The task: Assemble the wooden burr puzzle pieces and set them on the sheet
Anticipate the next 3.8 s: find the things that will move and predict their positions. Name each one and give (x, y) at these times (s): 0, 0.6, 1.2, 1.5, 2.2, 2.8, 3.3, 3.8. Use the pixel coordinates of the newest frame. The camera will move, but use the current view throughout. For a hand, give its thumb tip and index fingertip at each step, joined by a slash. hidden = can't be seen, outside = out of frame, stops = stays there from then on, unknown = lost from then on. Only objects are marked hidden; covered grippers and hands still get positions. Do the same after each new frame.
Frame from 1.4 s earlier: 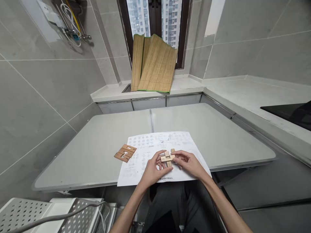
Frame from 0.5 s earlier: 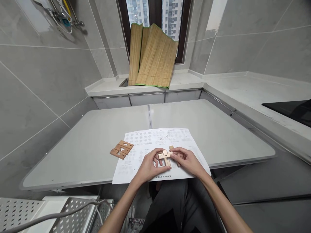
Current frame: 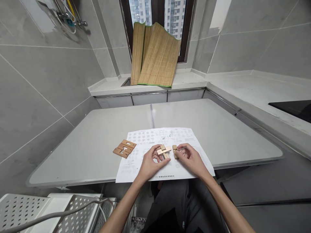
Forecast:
light wooden burr puzzle: (164, 151) (164, 152) (166, 155) (167, 156) (169, 158) (170, 159) (188, 137) (191, 131)
light wooden notched bar: (175, 151) (176, 152) (174, 156) (174, 158) (174, 157) (176, 161) hidden hidden
left hand: (169, 159)/(162, 146) (169, 159)/(163, 147) (172, 166)/(166, 150) (174, 168)/(168, 151) (175, 172)/(170, 153) (173, 171)/(171, 152) (171, 163)/(168, 150) (171, 162)/(169, 156)
right hand: (176, 151)/(178, 150) (179, 157)/(179, 156) (178, 157)/(177, 159) (177, 159)/(175, 161) (177, 157)/(173, 156) (177, 157)/(181, 168) (194, 135)/(196, 143) (197, 131)/(198, 139)

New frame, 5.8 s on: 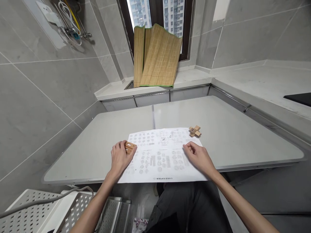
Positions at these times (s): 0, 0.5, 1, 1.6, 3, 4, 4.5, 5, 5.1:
brown slotted wooden slat: (131, 146) (131, 145) (131, 143) (175, 147) (178, 146) (180, 145) (182, 147) (182, 143) (183, 141)
brown notched wooden slat: hidden hidden hidden hidden (160, 149) (159, 140) (171, 146) stops
brown notched wooden slat: (129, 150) (129, 149) (129, 147) (169, 149) (163, 144) stops
left hand: (135, 147)/(127, 141) (135, 147)/(129, 142) (134, 145)/(128, 142) (180, 156)/(176, 141) (165, 155)/(164, 141) (160, 142)/(160, 148) (174, 149)/(176, 156) (171, 151)/(174, 155) (171, 151)/(174, 155)
right hand: (184, 146)/(189, 153) (184, 146)/(189, 154) (184, 146)/(190, 153) (183, 145)/(189, 153) (182, 151)/(180, 149) (184, 149)/(183, 145) (182, 149)/(183, 148) (184, 145)/(185, 148) (186, 145)/(185, 146)

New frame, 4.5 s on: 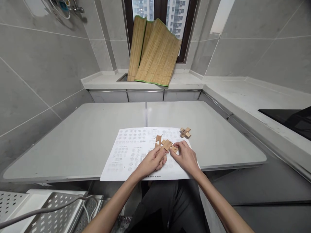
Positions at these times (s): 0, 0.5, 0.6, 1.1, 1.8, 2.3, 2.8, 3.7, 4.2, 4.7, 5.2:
brown slotted wooden slat: (172, 148) (172, 143) (174, 142) (173, 140) (171, 141) (170, 141) (170, 141) (169, 143) (166, 146) (165, 147) (156, 143)
brown notched wooden slat: (166, 146) (164, 146) (164, 146) (165, 147) (165, 147) (164, 148) (165, 148) (165, 148) (164, 148) (165, 146) (155, 141)
left hand: (167, 149)/(167, 155) (163, 150)/(165, 155) (164, 151)/(165, 154) (165, 152)/(165, 153) (165, 151)/(165, 158) (164, 151)/(165, 158) (164, 151)/(165, 157) (165, 151)/(165, 157) (165, 150)/(166, 156) (165, 150)/(166, 156) (157, 146)/(156, 150)
right hand: (172, 149)/(174, 148) (175, 146)/(175, 148) (177, 145)/(175, 146) (176, 145)/(172, 144) (174, 147)/(170, 142) (174, 147)/(170, 141) (173, 148)/(170, 142) (174, 150)/(169, 143) stops

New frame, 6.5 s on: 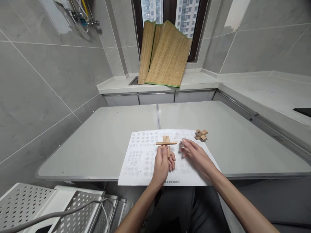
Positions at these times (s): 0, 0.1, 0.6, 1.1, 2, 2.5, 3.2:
brown slotted wooden slat: (166, 143) (167, 143) (171, 145) (171, 148) (177, 150) (194, 144) (189, 137)
brown notched wooden slat: (166, 142) (167, 141) (171, 142) (173, 144) (175, 145) (192, 140) (187, 133)
brown notched wooden slat: (181, 145) (182, 145) (182, 146) (179, 148) (179, 152) (185, 146) (191, 140)
left hand: (166, 145)/(169, 151) (167, 146)/(170, 151) (171, 148)/(173, 154) (175, 152)/(177, 161) (181, 155)/(182, 166) (184, 160)/(185, 157) (183, 160)/(186, 159)
right hand: (183, 141)/(180, 141) (186, 139)/(180, 145) (184, 142)/(178, 144) (181, 144)/(174, 143) (177, 151)/(181, 145) (189, 147)/(200, 140) (184, 142)/(195, 134)

